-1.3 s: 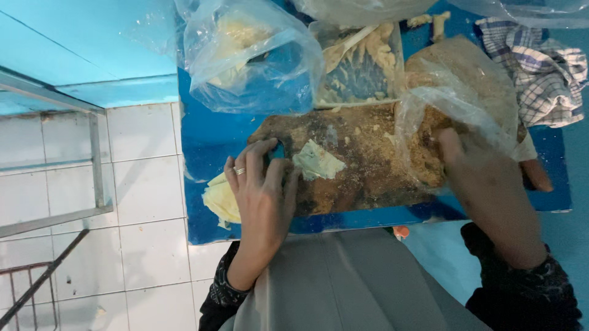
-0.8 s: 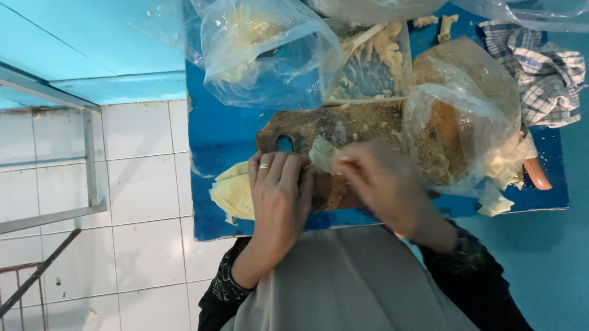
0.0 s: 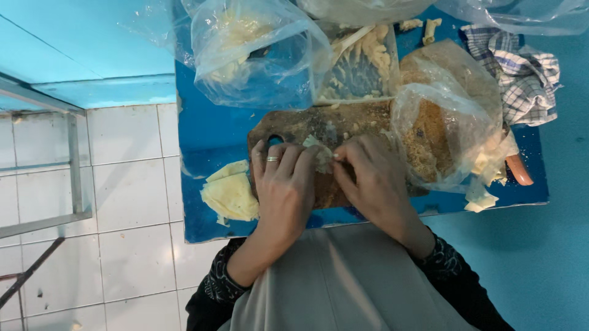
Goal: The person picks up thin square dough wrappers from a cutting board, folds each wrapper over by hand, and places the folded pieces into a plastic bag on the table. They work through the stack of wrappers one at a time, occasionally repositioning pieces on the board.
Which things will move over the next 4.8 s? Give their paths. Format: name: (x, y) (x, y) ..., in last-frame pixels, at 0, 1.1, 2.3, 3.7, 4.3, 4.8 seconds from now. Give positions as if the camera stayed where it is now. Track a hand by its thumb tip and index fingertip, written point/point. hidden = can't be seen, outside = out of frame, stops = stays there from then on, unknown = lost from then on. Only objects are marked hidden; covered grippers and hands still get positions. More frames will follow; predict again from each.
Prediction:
thin dough wrapper: (320, 155) (316, 147) (313, 146) (310, 140) (310, 137) hidden
left hand: (307, 171)/(312, 148) (307, 169)/(309, 155) (305, 163)/(302, 155) (284, 159)/(282, 130) (234, 189)/(226, 171) (229, 196)/(217, 179)
right hand: (335, 164)/(341, 156) (328, 176)/(326, 159) (326, 160)/(324, 149) (317, 139)/(320, 128) (319, 143)/(318, 132) (406, 73)/(401, 56)

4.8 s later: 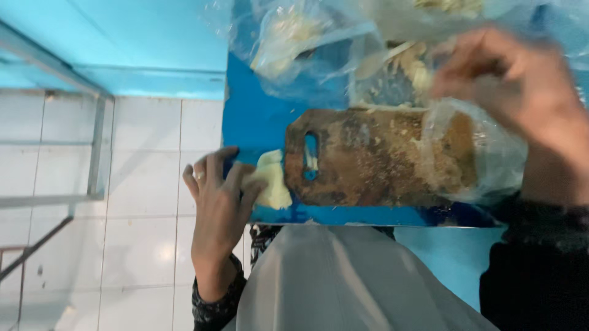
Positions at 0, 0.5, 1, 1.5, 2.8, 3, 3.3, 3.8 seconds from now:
stack of pale yellow dough wrappers: (271, 181) (258, 169) (332, 183) (405, 158) (313, 173) (288, 171) (314, 171) (337, 172)
thin dough wrapper: hidden hidden hidden hidden (385, 158) (354, 152) (342, 160) (353, 153)
left hand: (259, 185)/(250, 167) (250, 177)/(239, 165) (303, 200)/(295, 176) (314, 192)/(305, 157) (278, 177)/(287, 168) (252, 177)/(262, 166) (282, 181)/(292, 169) (319, 184)/(324, 161)

